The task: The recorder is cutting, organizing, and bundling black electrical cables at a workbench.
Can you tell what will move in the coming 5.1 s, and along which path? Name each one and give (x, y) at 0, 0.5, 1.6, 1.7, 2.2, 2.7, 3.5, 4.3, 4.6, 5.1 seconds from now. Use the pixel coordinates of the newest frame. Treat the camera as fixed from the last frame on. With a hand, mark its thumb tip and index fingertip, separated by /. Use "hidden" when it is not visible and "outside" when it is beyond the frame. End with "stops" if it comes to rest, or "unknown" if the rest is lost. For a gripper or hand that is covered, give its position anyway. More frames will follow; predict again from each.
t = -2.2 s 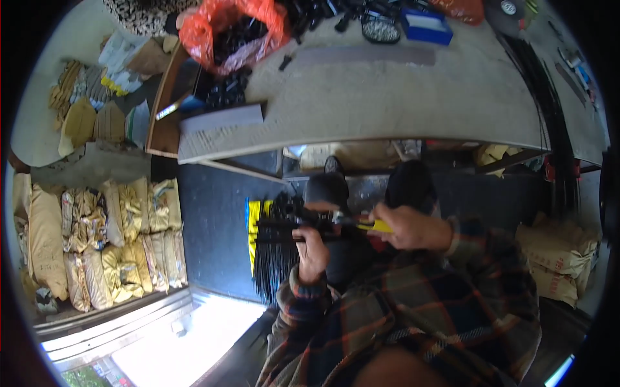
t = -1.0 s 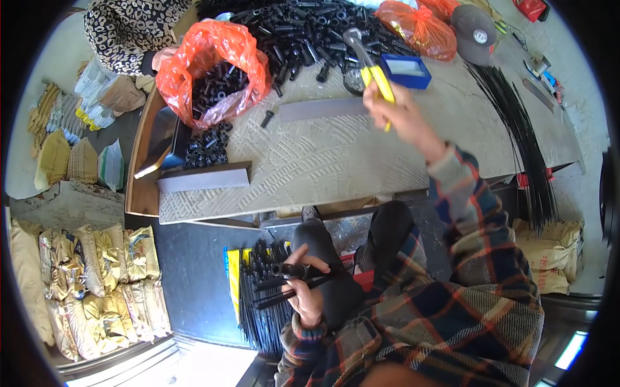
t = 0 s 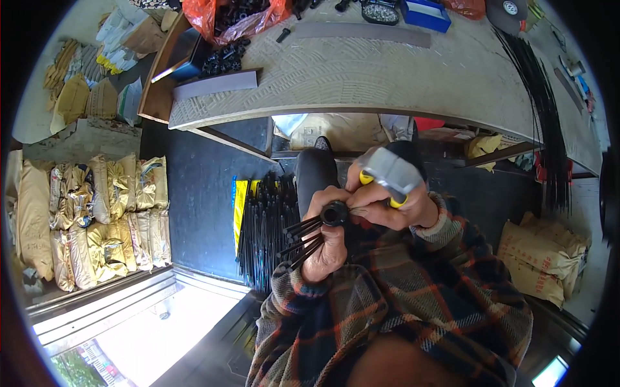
yellow-handled end-cutting pliers: (389, 180) (361, 181) (394, 161) (395, 166) (396, 167) (393, 168) (374, 151) (349, 153) (369, 180) (372, 185)
wired bundle of black ribs with tubular hub: (318, 230) (318, 223) (313, 218) (313, 220) (308, 219) (302, 218) (299, 216) (281, 213) (272, 215) (288, 214)
left hand: (335, 228)/(346, 195) (329, 213)/(350, 197) (329, 214)/(348, 190) (331, 213)/(347, 187) (326, 216)/(342, 191) (321, 215)/(334, 189) (310, 206)/(332, 191) (289, 213)/(316, 187) (274, 219)/(313, 185) (299, 216)/(324, 189)
right hand: (356, 212)/(353, 205) (360, 197)/(363, 189) (351, 204)/(351, 192) (349, 201)/(349, 195) (344, 206)/(346, 198) (340, 208)/(342, 199) (333, 203)/(335, 196) (327, 198)/(320, 191) (390, 177)/(385, 166) (399, 181)/(392, 169)

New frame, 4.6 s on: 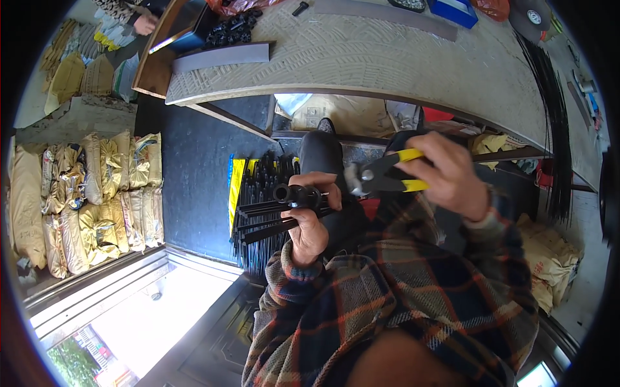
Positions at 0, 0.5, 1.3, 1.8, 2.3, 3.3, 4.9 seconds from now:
yellow-handled end-cutting pliers: (389, 174) (399, 177) (418, 185) (397, 178) (391, 179) (388, 184) (389, 173)
wired bundle of black ribs with tubular hub: (283, 209) (302, 209) (302, 207) (300, 215) (300, 221) (313, 220) (300, 205)
left hand: (288, 216)/(328, 175) (318, 214)/(340, 181) (313, 210)/(339, 172) (312, 220)/(329, 174) (308, 224)/(327, 176) (327, 222)/(349, 174) (309, 206)/(326, 165)
right hand: (411, 172)/(408, 161) (419, 177)/(413, 164) (439, 183)/(432, 171) (412, 174)/(401, 158) (406, 175)/(393, 159) (412, 172)/(405, 161) (407, 173)/(404, 160)

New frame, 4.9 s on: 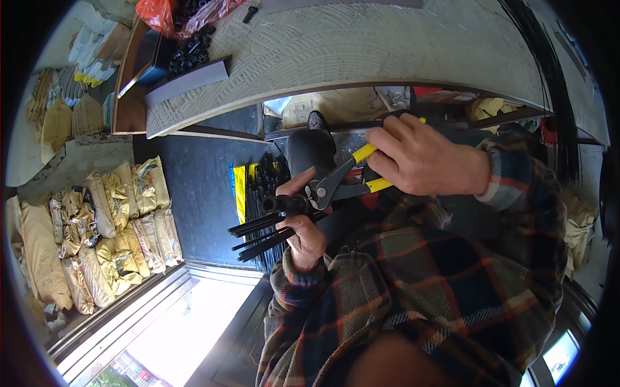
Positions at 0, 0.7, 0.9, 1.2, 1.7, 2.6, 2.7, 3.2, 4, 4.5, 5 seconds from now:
yellow-handled end-cutting pliers: (356, 176) (396, 195) (391, 192) (394, 44) (412, 30) stops
wired bundle of black ribs with tubular hub: (278, 219) (296, 228) (295, 218) (288, 202) (344, 170) (323, 171) (330, 168) (294, 168) (334, 137) (388, 138) (368, 136)
small black plastic notched cap: hidden hidden hidden hidden hidden hidden hidden hidden (322, 101) (390, 102) (371, 116)
left hand: (281, 222)/(303, 170) (310, 240)/(338, 194) (316, 230)/(346, 183) (254, 212)/(274, 168) (216, 173)/(236, 145) (332, 174)/(308, 147) (328, 172)/(306, 146) (314, 173)/(307, 156) (360, 135)/(337, 112) (408, 135)/(393, 116) (387, 140)/(368, 111)
right hand: (389, 165)/(384, 151) (429, 195)/(415, 182) (416, 198)/(404, 182) (393, 71)/(397, 49) (427, 202)/(383, 116) (338, 183)/(321, 139) (343, 174)/(332, 149) (248, 35)/(242, 30) (347, 106)/(333, 89) (415, 105)/(407, 91) (389, 142)/(378, 111)

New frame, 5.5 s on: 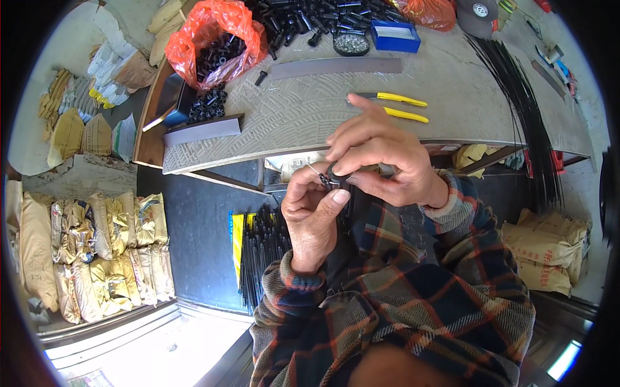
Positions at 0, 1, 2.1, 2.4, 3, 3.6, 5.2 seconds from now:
yellow-handled end-cutting pliers: (392, 105) (392, 105) (392, 105) (392, 105) (392, 105) (392, 105) (341, 193)
wired bundle of black ribs with tubular hub: (337, 190) (300, 232) (288, 246) (284, 248) (284, 249) (300, 253) (301, 245)
small black plastic notched cap: (338, 174) (289, 226) (276, 250) (278, 243) (275, 249) (294, 255) (296, 243)
left hand: (346, 196)/(328, 168) (288, 239)/(281, 220) (277, 265)/(274, 247) (278, 258)/(277, 242) (285, 247)/(265, 227) (304, 256)/(286, 234) (294, 257)/(310, 236)
right hand: (349, 174)/(344, 172) (306, 245)/(307, 224) (296, 261)/(289, 234) (290, 248)/(286, 224) (296, 251)/(288, 233) (312, 246)/(300, 238) (349, 181)/(341, 174)

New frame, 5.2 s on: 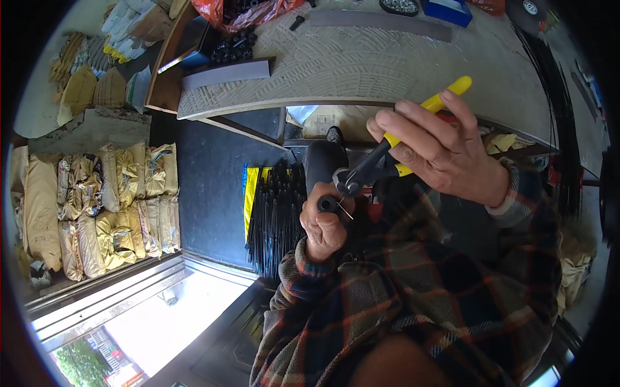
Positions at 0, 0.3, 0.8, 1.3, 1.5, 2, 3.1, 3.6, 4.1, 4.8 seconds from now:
yellow-handled end-cutting pliers: (392, 153) (391, 173) (416, 223) (414, 185) (422, 223) (428, 232) outside outside (409, 10) (417, 140)
wired bundle of black ribs with tubular hub: (331, 207) (325, 210) (362, 237) (366, 220) (373, 232) (374, 236) (348, 196) (348, 185) (330, 165) (356, 191)
small black plastic notched cap: (326, 204) (320, 207) (354, 237) (360, 220) (367, 232) (369, 236) (345, 193) (347, 184) (326, 163) (353, 188)
left hand: (326, 221)/(340, 198) (315, 227)/(334, 192) (375, 263)/(369, 195) (397, 243)/(380, 190) (387, 260)/(393, 203) (385, 268)/(401, 219) (339, 199)/(359, 176) (343, 188)/(363, 169) (311, 162)/(345, 150) (343, 200)/(367, 172)
right hand: (395, 142)/(390, 132) (386, 160)/(380, 150) (442, 240)/(435, 228) (432, 172)/(430, 164) (442, 229)/(428, 207) (457, 250)/(430, 239) (402, 8)/(403, 2) (400, 5)/outside (396, 28)/(399, 36) (366, 191)/(369, 180)

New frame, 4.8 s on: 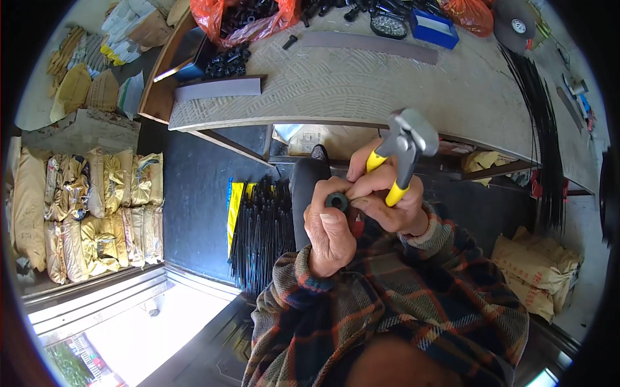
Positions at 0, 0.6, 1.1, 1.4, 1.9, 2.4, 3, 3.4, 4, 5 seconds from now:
yellow-handled end-cutting pliers: (399, 158) (354, 181) (363, 188) (361, 185) (364, 198) (383, 196) (445, 87) stops
wired bundle of black ribs with tubular hub: (339, 205) (306, 211) (307, 214) (303, 213) (304, 210) (322, 205) (231, 231) hidden hidden hidden
small black plastic notched cap: (336, 202) (301, 208) (303, 212) (298, 212) (299, 208) (319, 204) (212, 217) hidden hidden hidden
handful of loose thin black ribs: hidden hidden hidden hidden hidden hidden hidden hidden (531, 121) (525, 28)
left hand: (327, 212)/(350, 187) (285, 221)/(321, 193) (288, 226)/(321, 193) (289, 228)/(316, 187) (283, 217)/(320, 185) (318, 214)/(332, 183) (211, 216)/(209, 202) (287, 188)/(273, 173) (336, 188)/(320, 168) (323, 181)/(313, 166)
right hand: (348, 205)/(352, 194) (339, 203)/(339, 196) (382, 183)/(375, 172) (384, 169)/(380, 157) (385, 192)/(374, 182) (404, 218)/(389, 209) (476, 119)/(485, 97) (528, 136)/(545, 132) (532, 136)/(534, 132) (537, 31)/(543, 33)

